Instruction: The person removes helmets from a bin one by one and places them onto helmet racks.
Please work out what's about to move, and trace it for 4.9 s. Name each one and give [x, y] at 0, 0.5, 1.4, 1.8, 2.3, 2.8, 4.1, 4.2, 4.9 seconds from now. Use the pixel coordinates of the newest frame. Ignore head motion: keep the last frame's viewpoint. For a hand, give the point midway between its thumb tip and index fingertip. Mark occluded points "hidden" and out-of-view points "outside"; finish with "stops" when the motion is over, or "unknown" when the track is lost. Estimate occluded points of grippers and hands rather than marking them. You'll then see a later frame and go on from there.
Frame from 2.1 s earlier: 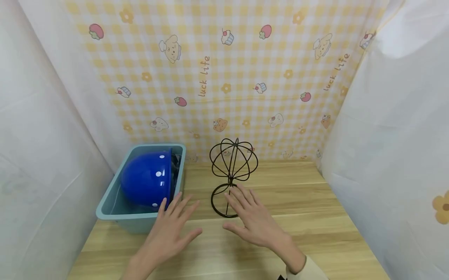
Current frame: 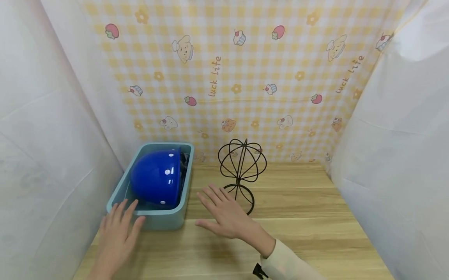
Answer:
blue safety helmet: [157, 178] [157, 178] [157, 178] [155, 178] [154, 180] [154, 180] [176, 121] [181, 116] [228, 104]
left hand: [136, 210] [127, 200] [117, 186] [115, 186] [114, 185] [112, 187] stops
right hand: [193, 208] [187, 197] [178, 163] [174, 153] [171, 153] [169, 157] [212, 105] [218, 102] [267, 105]

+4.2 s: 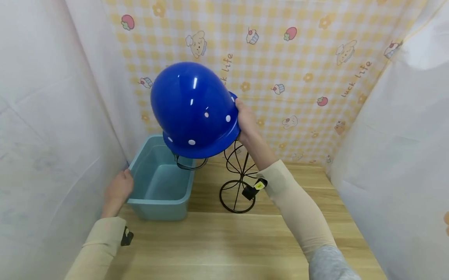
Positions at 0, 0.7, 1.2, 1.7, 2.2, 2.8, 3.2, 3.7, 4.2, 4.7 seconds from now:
blue safety helmet: [194, 110] [241, 102] [260, 117] [261, 131] [260, 138] [257, 146] [254, 153] [253, 156] [250, 157] [250, 159]
right hand: [231, 99] [278, 104] [295, 123] [295, 135] [292, 142] [288, 147] [285, 154] [282, 160] [278, 162] [278, 161]

